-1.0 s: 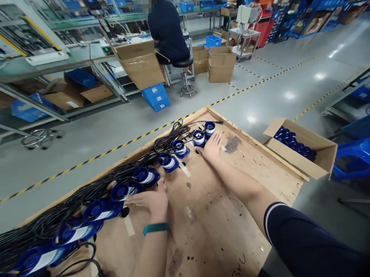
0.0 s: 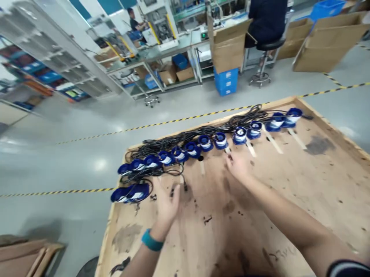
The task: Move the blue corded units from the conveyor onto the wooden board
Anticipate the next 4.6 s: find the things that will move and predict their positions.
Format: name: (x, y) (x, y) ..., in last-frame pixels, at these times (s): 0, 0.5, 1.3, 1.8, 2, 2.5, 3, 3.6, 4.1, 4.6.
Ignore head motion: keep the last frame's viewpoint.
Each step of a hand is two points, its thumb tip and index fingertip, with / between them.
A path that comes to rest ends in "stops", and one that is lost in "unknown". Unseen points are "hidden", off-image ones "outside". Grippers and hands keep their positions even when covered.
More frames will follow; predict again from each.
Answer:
left hand: (179, 185)/(157, 176) (133, 170)/(124, 162) (139, 169)/(125, 159) (111, 252)/(119, 243) outside outside outside unknown
right hand: (225, 156)/(226, 156) (179, 171)/(181, 170) (163, 171)/(165, 171) (158, 213)/(157, 207) (162, 218)/(162, 209) (164, 220)/(161, 211) unknown

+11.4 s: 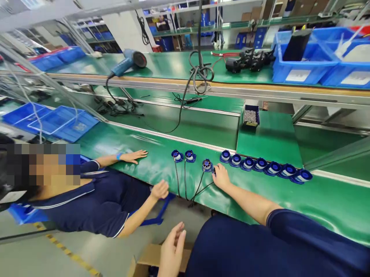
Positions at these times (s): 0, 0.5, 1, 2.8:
pair of blue corded units: (210, 167) (194, 151) (186, 153) (192, 166)
left hand: (182, 232)/(181, 225) (172, 164)/(178, 153) (183, 162)/(188, 160) unknown
right hand: (214, 175)/(214, 168) (212, 175)/(210, 167) (215, 178)/(208, 168) (204, 179)/(203, 178)

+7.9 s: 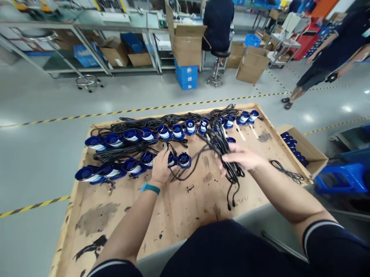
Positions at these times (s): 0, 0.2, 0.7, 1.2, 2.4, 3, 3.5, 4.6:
pair of blue corded units: (178, 160) (177, 160) (176, 161) (178, 162) (161, 162) (159, 163) (168, 158) (168, 158)
left hand: (177, 163)/(170, 150) (181, 169)/(165, 155) (183, 160)/(177, 149) (180, 163)/(170, 151) (156, 162)/(150, 150) (136, 153)/(133, 148) (135, 149)/(134, 144) (221, 148)/(222, 138)
right hand: (222, 160)/(218, 158) (201, 111)/(205, 112) (163, 141)/(166, 137) (167, 155)/(169, 146) (170, 169)/(169, 147) (170, 162)/(169, 148) (177, 155)/(181, 143) (281, 175)/(280, 169)

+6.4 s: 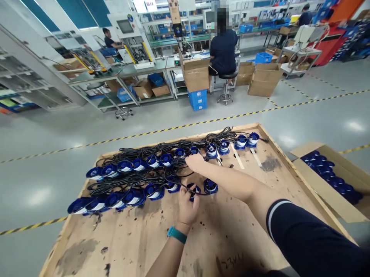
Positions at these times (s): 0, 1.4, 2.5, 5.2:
pair of blue corded units: (202, 189) (193, 178) (195, 176) hidden
left hand: (194, 194)/(194, 185) (195, 181)/(183, 179) (187, 182)/(183, 172) unknown
right hand: (190, 161)/(189, 162) (206, 175)/(200, 167) (201, 181)/(204, 170) outside

